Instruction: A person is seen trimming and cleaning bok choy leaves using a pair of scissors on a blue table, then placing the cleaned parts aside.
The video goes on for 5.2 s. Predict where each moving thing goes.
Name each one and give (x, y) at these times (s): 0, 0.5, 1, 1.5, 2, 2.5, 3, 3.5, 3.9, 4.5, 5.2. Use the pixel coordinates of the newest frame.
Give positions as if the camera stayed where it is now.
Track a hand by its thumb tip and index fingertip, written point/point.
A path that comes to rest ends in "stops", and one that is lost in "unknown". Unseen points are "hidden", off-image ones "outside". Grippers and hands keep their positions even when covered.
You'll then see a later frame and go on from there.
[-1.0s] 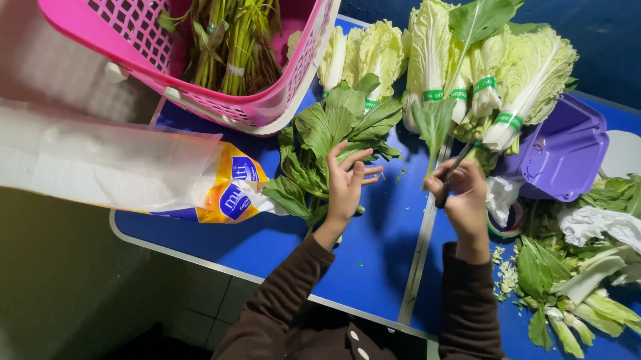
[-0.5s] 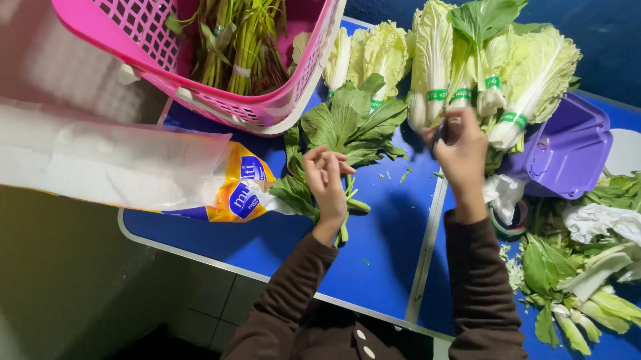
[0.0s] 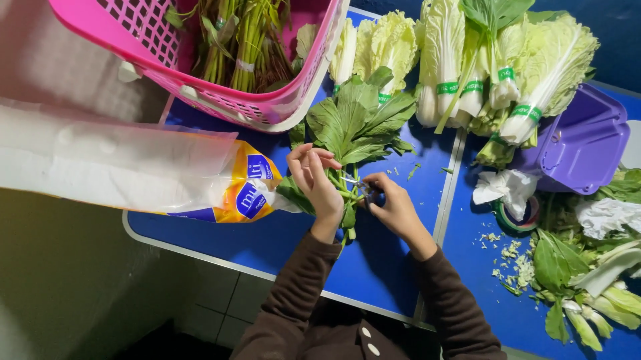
black-handled scissors: (365, 192) (358, 192) (383, 183) (468, 194) (428, 194) (444, 189) (573, 60) (467, 173) (470, 182) (453, 185) (458, 187)
oval dark green bok choy leaf: (293, 192) (293, 192) (293, 192) (426, 140) (434, 135) (428, 135) (412, 138) (436, 156) (444, 167) (429, 168) (411, 163)
small bok choy sprig: hidden hidden hidden (455, 157) (423, 162) (432, 163) (520, 22) stops
left hand: (309, 152)/(309, 148) (281, 161)/(285, 155) (276, 159)/(286, 155) (416, 189)/(417, 182) (421, 187)/(414, 176) (416, 186)/(411, 172) (416, 188)/(410, 160) (425, 224)/(428, 180) (427, 196)/(424, 185) (418, 182)/(413, 183) (398, 169)/(393, 169)
right hand: (368, 203)/(363, 180) (366, 203)/(352, 182) (378, 196)/(379, 176) (444, 191)/(461, 184) (407, 201)/(426, 184) (423, 191)/(440, 180) (547, 68)/(572, 62) (448, 183)/(458, 166) (436, 188)/(459, 176) (426, 187)/(444, 176) (442, 208)/(459, 173)

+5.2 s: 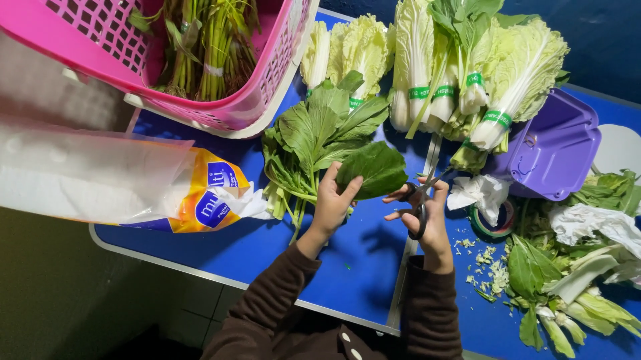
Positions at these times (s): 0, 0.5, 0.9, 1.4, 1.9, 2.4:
black-handled scissors: (421, 195) (418, 208) (423, 203) (417, 206) stops
right hand: (403, 216)/(422, 181) (417, 226)/(418, 187) (421, 220)/(423, 189) (418, 220)/(420, 194) (414, 219)/(416, 191) (405, 214)/(416, 194)

